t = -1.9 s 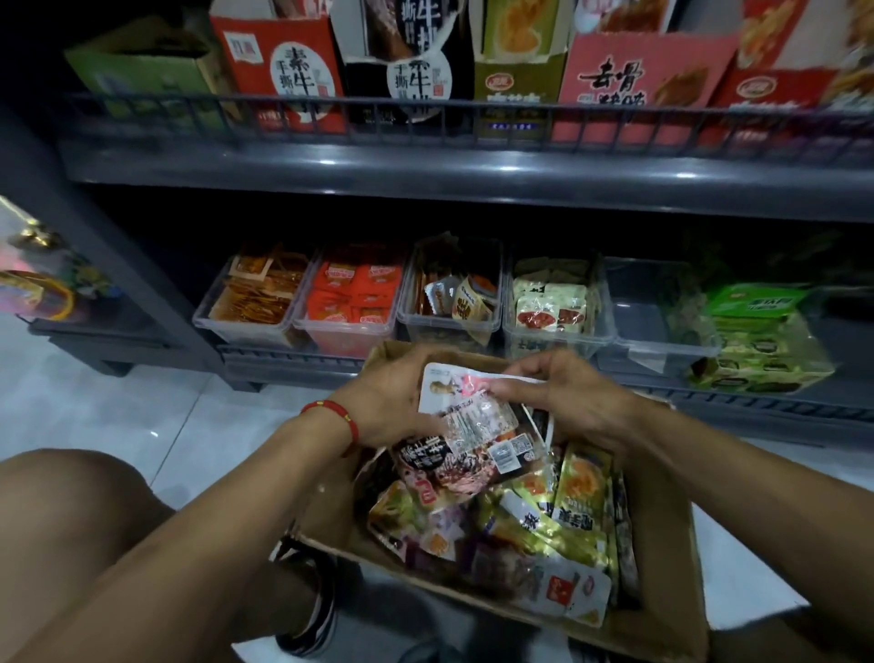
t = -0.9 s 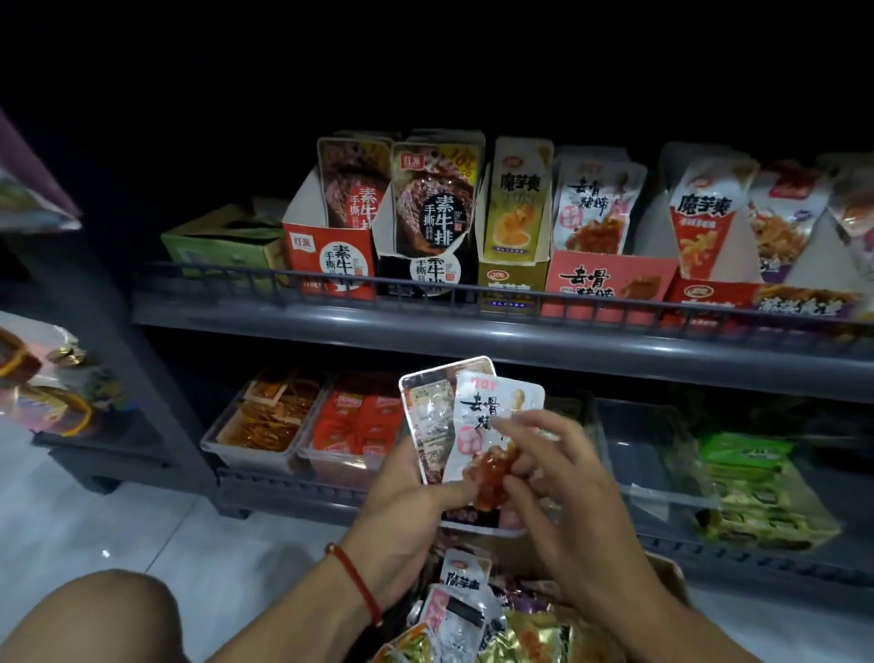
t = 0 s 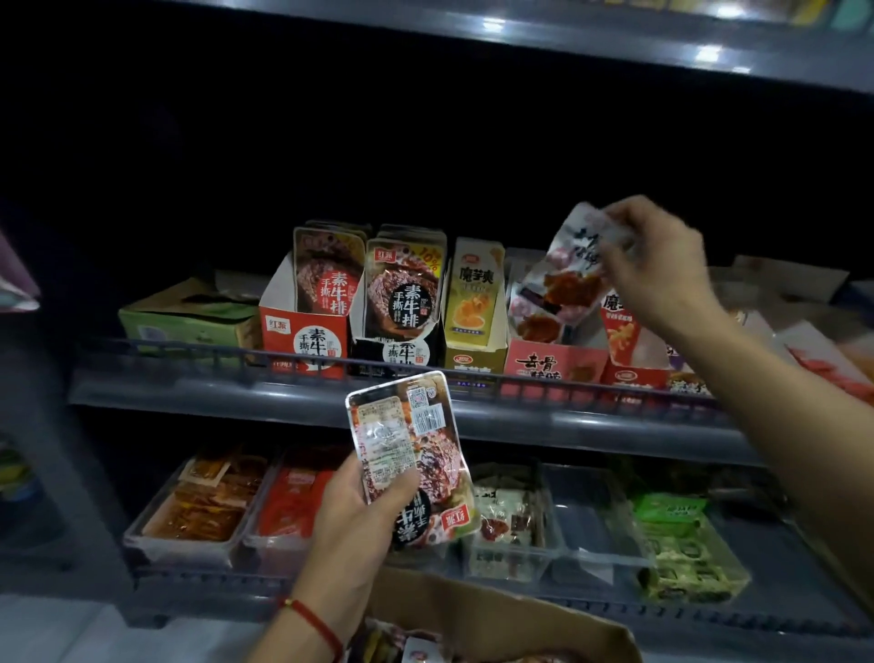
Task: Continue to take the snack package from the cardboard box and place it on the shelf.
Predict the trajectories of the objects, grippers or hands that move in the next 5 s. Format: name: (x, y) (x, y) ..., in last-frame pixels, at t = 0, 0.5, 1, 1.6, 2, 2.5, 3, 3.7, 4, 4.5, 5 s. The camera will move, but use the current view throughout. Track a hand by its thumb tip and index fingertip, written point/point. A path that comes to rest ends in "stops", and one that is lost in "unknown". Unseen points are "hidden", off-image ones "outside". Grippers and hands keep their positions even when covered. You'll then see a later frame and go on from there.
white pork trotter snack packet: (576, 262) (532, 302) (527, 298) (532, 301) stops
black vegetarian steak packet: (410, 458) (413, 460) (409, 464) (413, 457) (420, 429) (423, 448) (413, 255) (391, 284) (400, 293) stops
left hand: (428, 467)/(413, 443) (419, 463)/(412, 440) (419, 460)/(401, 430) (419, 460)/(407, 425) (360, 462)/(351, 430) (399, 484)/(386, 416) (321, 426)/(283, 396) (347, 463)/(345, 432) outside/(400, 617) outside/(392, 625) outside/(396, 631)
right hand: (607, 239)/(598, 220) (541, 289)/(546, 262) (529, 311)/(545, 272) (487, 317)/(487, 280) (460, 440)/(459, 418) (425, 413)/(424, 362) (415, 214)/(415, 202) (399, 252)/(395, 237) (414, 544)/(411, 548) outside outside

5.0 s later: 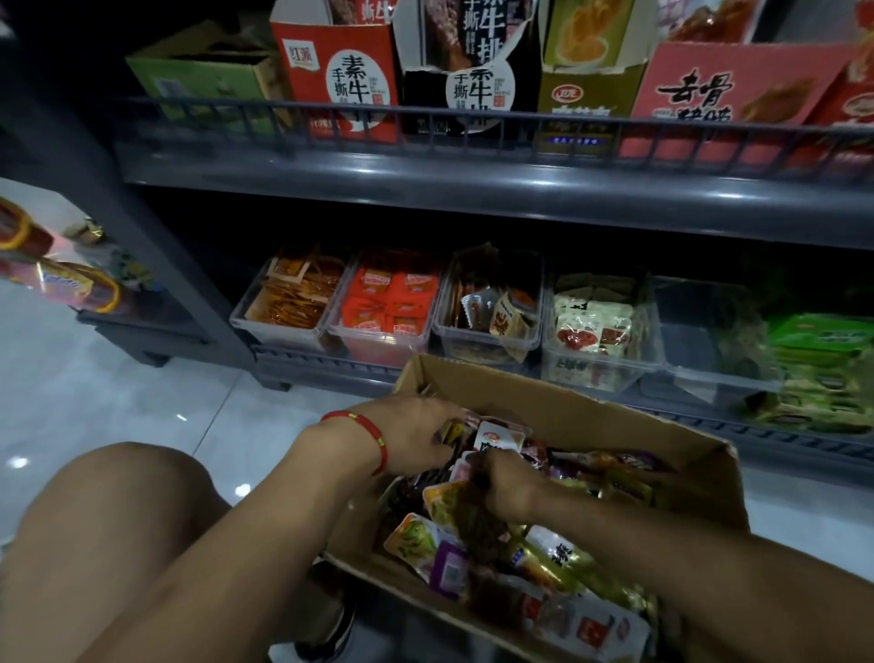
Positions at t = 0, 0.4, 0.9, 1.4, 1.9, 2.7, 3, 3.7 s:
white pork trotter snack packet: hidden (554, 443) (564, 386) (598, 396) outside outside outside (702, 1)
narrow white, orange and green snack packet: (451, 503) (494, 463) (526, 394) (554, 341) (510, 255) (488, 213) (491, 214) (660, 296)
left hand: (452, 447)/(467, 417) (500, 474)/(494, 424) (540, 396)/(556, 401) (562, 427)/(571, 356) (507, 316)/(515, 257) (474, 278)/(455, 224) (475, 273)/(461, 225) (624, 264)/(627, 255)
right hand: (468, 488)/(465, 480) (532, 418)/(522, 417) (593, 458)/(561, 410) (651, 375)/(670, 319) outside outside outside (659, 299)/(672, 273)

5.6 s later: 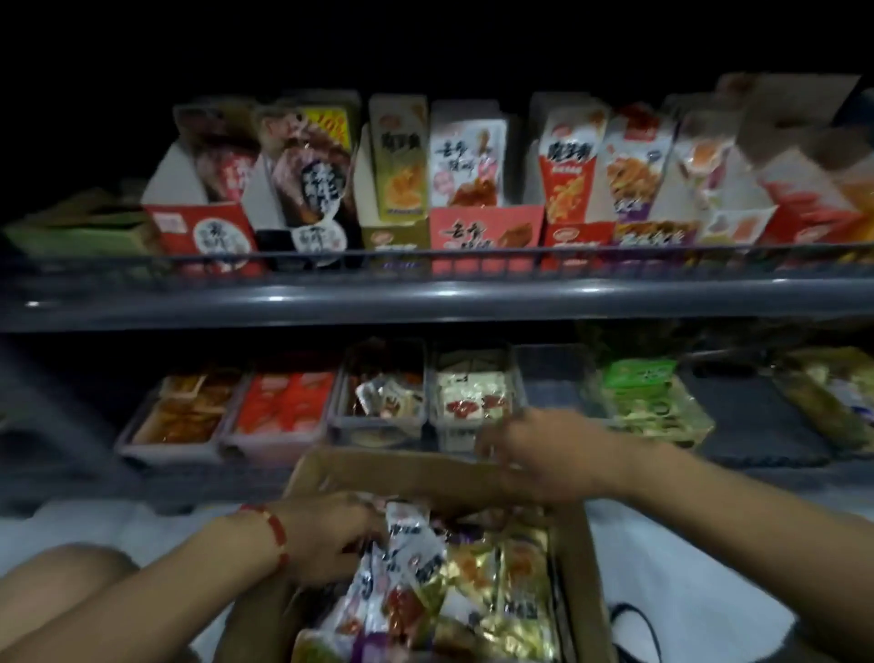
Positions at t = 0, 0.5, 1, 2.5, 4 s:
yellow konjac snack packet: (444, 567) (433, 583) (422, 598) (408, 442) (381, 103)

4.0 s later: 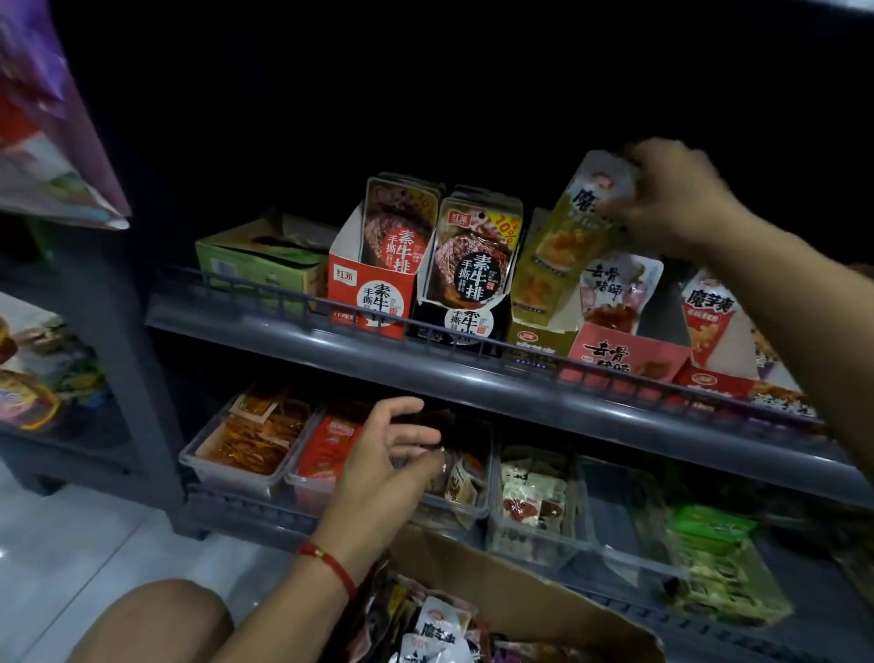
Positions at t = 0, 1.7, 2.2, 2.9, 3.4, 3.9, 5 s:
yellow konjac snack packet: (580, 219) (546, 270) stops
yellow konjac snack packet: hidden outside (493, 658) (484, 585) (455, 571) (456, 496) hidden
yellow konjac snack packet: hidden outside outside outside (553, 555) (488, 557) (512, 513)
left hand: (440, 454)/(427, 407) outside/(469, 643) unknown
right hand: (597, 210)/(610, 160) outside unknown

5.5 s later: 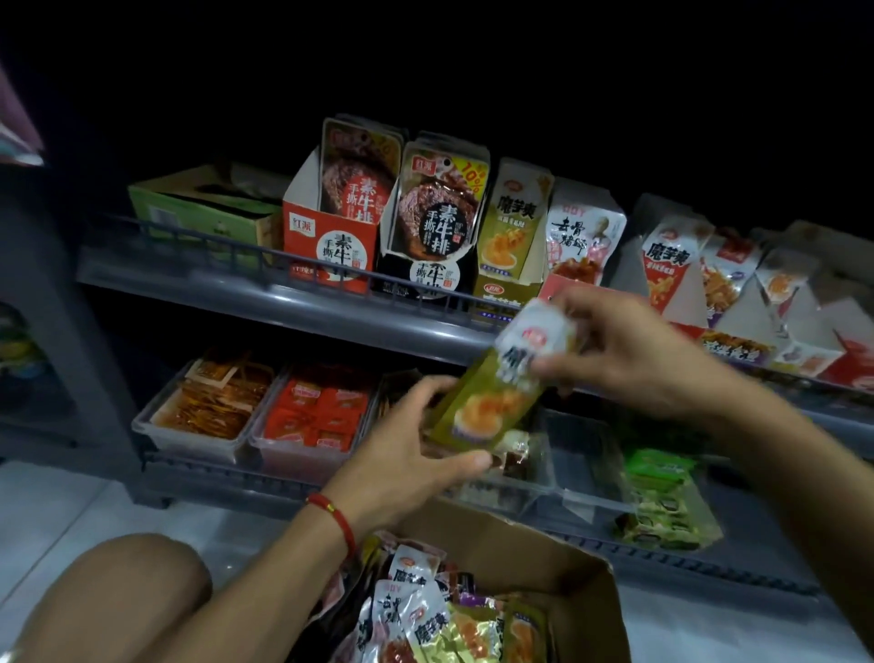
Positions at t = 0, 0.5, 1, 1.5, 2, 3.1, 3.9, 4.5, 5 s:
yellow konjac snack packet: (498, 380) (523, 210) (509, 218) stops
yellow konjac snack packet: hidden hidden hidden hidden hidden hidden (541, 482) (535, 518) (494, 412)
black vegetarian steak packet: hidden hidden hidden hidden hidden outside (474, 531) (445, 455) (443, 470)
purple and white squid snack packet: hidden hidden hidden hidden hidden (432, 583) (418, 551) (391, 533) (387, 384)
left hand: (486, 458)/(467, 385) (460, 425)/(428, 336) (440, 437)/(430, 365) (421, 581)/(440, 537) (417, 599)/(433, 557) (425, 584)/(424, 544) (455, 517)/(446, 467) (435, 436)/(431, 423) (430, 395)/(419, 387)
right hand: (539, 366)/(544, 339) (536, 198)/(540, 152) (531, 192)/(538, 158) (504, 485)/(504, 486) (531, 608)/(514, 595) outside/(522, 660) (510, 511)/(501, 500) (523, 499)/(524, 458) (528, 403)/(528, 375)

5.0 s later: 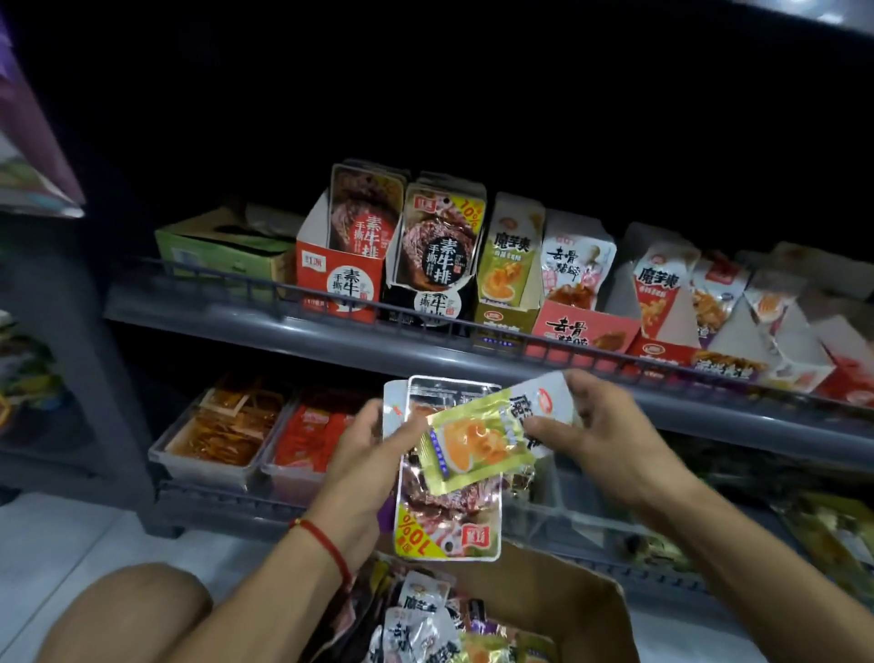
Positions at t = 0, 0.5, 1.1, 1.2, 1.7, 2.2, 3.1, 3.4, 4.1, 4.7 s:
yellow konjac snack packet: (492, 433) (537, 222) (508, 250) (500, 267) stops
black vegetarian steak packet: (448, 492) (420, 452) (415, 439) (411, 437) (426, 427) (470, 311) (427, 242) stops
purple and white squid snack packet: (393, 410) (361, 387) (355, 375) (351, 376) (347, 392) (375, 432) (366, 395) (393, 400) (765, 290) (735, 293)
left hand: (434, 420)/(423, 412) (389, 402)/(390, 396) (380, 389)/(383, 381) (377, 388)/(376, 378) (383, 412)/(362, 377) (380, 402)/(369, 384) (365, 393)/(345, 365) (384, 400)/(374, 367) (540, 450)/(561, 398) (565, 428)/(592, 381)
right hand: (526, 425)/(525, 398) (553, 200)/(556, 157) (527, 223)/(519, 187) (506, 217)/(495, 183) (467, 459)/(478, 453) (505, 310)/(513, 286) (443, 221)/(447, 175) (389, 322)/(393, 301) (834, 255)/(824, 240) (780, 259)/(774, 240)

